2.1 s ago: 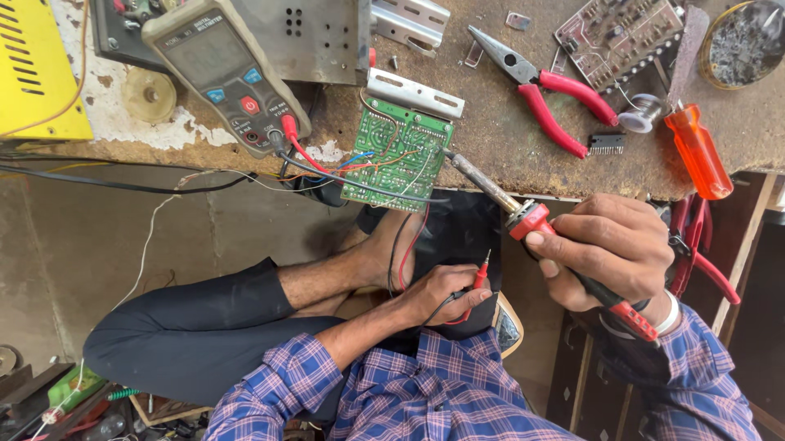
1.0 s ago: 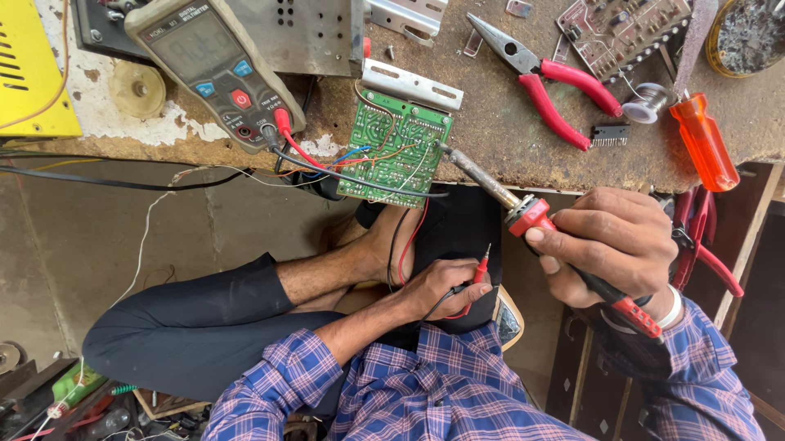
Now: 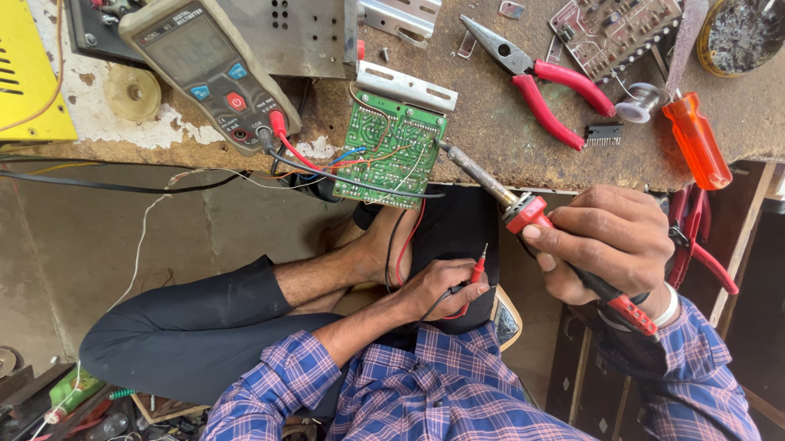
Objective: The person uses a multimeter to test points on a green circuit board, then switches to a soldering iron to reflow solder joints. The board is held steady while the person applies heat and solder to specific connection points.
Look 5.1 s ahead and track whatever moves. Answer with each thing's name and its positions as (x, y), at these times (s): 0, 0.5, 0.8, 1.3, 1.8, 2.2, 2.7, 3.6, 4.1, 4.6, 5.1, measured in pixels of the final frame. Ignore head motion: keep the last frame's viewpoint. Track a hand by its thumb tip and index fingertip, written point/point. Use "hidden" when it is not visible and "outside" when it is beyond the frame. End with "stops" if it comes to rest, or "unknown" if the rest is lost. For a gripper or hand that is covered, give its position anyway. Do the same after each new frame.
right hand: (539, 238)/(529, 227) (541, 237)/(530, 226) (539, 237)/(529, 226) (538, 235)/(529, 224) (541, 234)/(532, 224) (542, 230)/(533, 222) (540, 231)/(532, 221) stops

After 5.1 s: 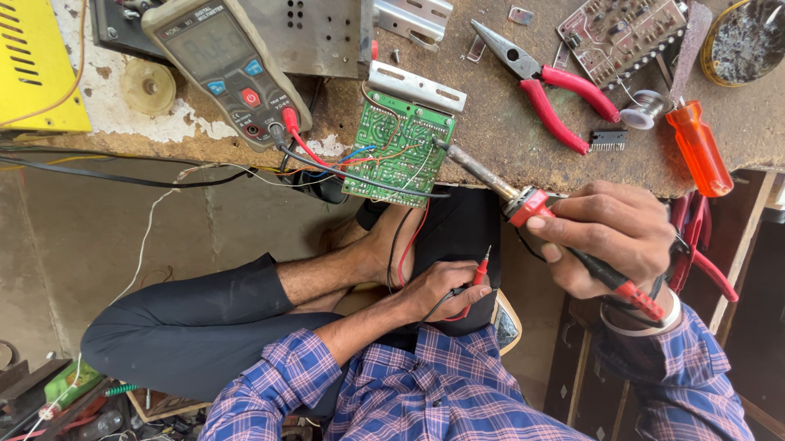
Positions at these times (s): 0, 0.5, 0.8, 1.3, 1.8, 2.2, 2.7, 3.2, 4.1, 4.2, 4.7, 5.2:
red and black soldering iron: (537, 214) (551, 218) (550, 221) (546, 230) (539, 230) (540, 232) (546, 232) (527, 237) (544, 234) (544, 235) (556, 219) (569, 185)
right hand: (543, 233)/(537, 218) (559, 242)/(556, 220) (555, 244)/(552, 223) (555, 252)/(550, 232) (547, 252)/(542, 233) (547, 251)/(541, 234) (555, 250)/(549, 232) (536, 254)/(529, 238) (552, 252)/(547, 234) (552, 251)/(546, 233) (578, 232)/(569, 212) (617, 174)/(578, 182)

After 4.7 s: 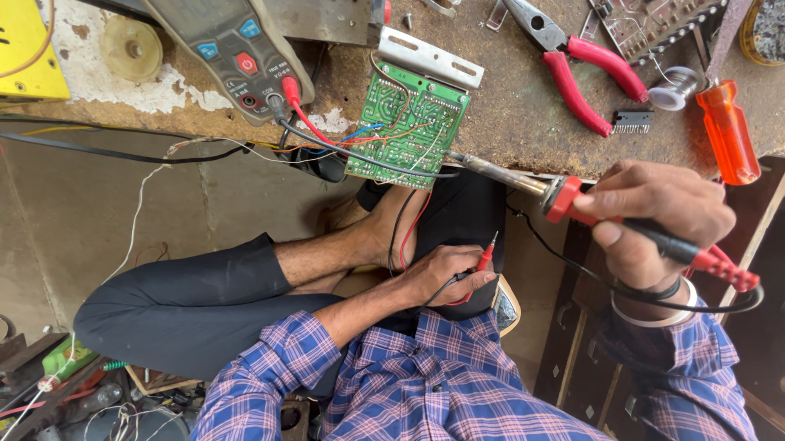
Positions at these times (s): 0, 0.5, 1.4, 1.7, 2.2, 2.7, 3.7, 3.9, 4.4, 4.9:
red and black soldering iron: (575, 203) (588, 166) (573, 193) (572, 197) (589, 193) (578, 193) (576, 189) (575, 190) (575, 188) (619, 160)
right hand: (599, 218)/(589, 196) (641, 157)/(598, 164) (603, 218)/(587, 196) (579, 224)/(587, 188) (590, 226)/(600, 187) (577, 216)/(589, 183) (578, 216)/(593, 176) (576, 218)/(591, 178) (579, 214)/(594, 178) (611, 186)/(635, 156)

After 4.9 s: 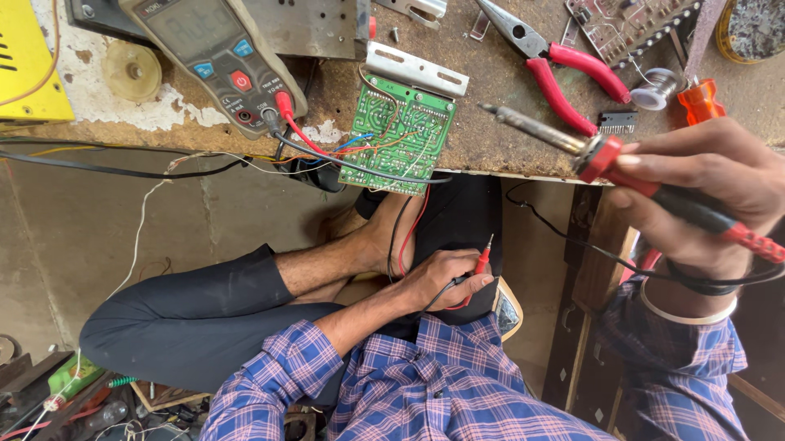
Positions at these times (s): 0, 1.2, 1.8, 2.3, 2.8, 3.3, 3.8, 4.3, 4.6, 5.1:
red and black soldering iron: (612, 165) outside (565, 217) (551, 224) (549, 223) (549, 222) (552, 218) (559, 212) (557, 223) (546, 225)
right hand: (605, 192)/(627, 162) outside (568, 229)/(579, 214) (548, 235)/(561, 226) (546, 235)/(560, 226) (546, 233)/(560, 224) (552, 227)/(562, 213) (554, 220)/(564, 210) (552, 235)/(567, 226) (541, 233)/(555, 227)

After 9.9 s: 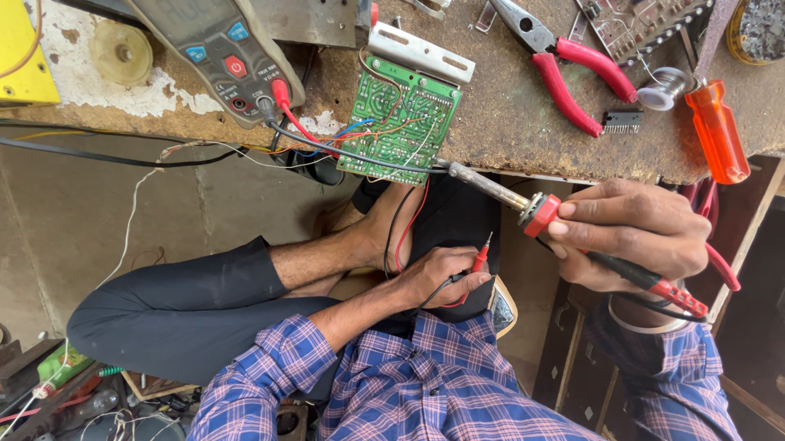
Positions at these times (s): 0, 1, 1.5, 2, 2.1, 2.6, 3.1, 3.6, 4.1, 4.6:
right hand: (551, 225)/(562, 220) (553, 228)/(564, 219) (552, 225)/(562, 218) (563, 239)/(568, 228) (565, 236)/(569, 224) (563, 233)/(572, 220) (550, 221)/(559, 206) (542, 221)/(551, 206) stops

